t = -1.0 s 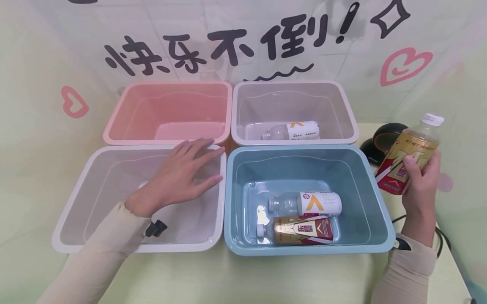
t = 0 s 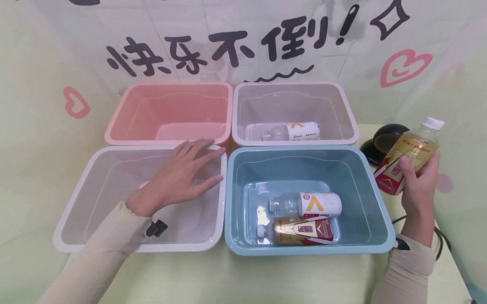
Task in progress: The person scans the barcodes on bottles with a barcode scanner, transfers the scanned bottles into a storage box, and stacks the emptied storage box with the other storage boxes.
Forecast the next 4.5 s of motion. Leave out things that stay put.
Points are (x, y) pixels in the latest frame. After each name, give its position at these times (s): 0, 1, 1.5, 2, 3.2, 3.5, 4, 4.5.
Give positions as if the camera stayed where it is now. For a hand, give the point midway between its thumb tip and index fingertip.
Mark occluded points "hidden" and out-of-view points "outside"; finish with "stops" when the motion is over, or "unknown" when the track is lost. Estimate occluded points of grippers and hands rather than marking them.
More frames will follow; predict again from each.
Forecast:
right hand: (404, 149) (402, 149) (399, 149) (398, 148) (394, 149) (393, 150) (393, 151) (403, 151)

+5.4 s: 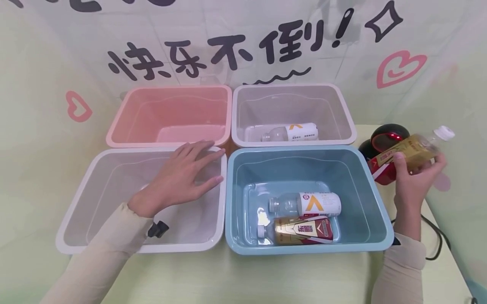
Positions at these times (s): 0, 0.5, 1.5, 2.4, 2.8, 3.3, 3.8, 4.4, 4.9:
gold and red labeled drink bottle: (407, 155) (407, 150) (389, 112) (316, 93) (285, 96) (254, 93) (223, 91) (192, 95) (190, 127)
right hand: (408, 150) (408, 142) (384, 100) (304, 86) (273, 88) (242, 87) (209, 84) (177, 91) (170, 97)

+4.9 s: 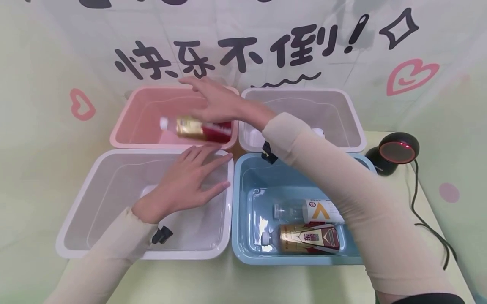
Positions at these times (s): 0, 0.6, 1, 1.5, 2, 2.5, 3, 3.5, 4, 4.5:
right hand: (178, 98) (229, 115) (253, 134) (268, 153) (276, 173) (278, 190) (282, 202) (285, 208) (285, 212) (285, 205)

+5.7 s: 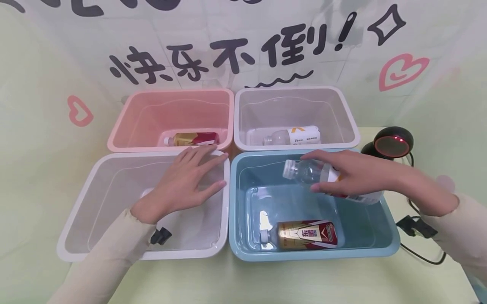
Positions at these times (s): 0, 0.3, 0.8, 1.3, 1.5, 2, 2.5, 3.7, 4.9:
clear bottle with white and orange label: (335, 179) (345, 176) (383, 153) (393, 152) (391, 153) (395, 157) (401, 163) (400, 160) (409, 159)
right hand: (299, 177) (315, 167) (360, 141) (378, 139) (378, 139) (386, 143) (400, 147) (395, 151) (408, 148)

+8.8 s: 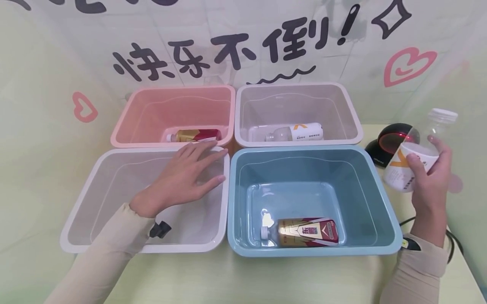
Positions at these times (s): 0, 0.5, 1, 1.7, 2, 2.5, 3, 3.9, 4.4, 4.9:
clear bottle with white and orange label: (418, 152) (417, 154) (419, 154) (413, 151) (410, 152) (404, 150) (406, 150) (398, 125) (387, 102) (358, 90)
right hand: (412, 146) (413, 147) (416, 145) (409, 146) (405, 146) (397, 146) (399, 146) (394, 116) (381, 90) (346, 87)

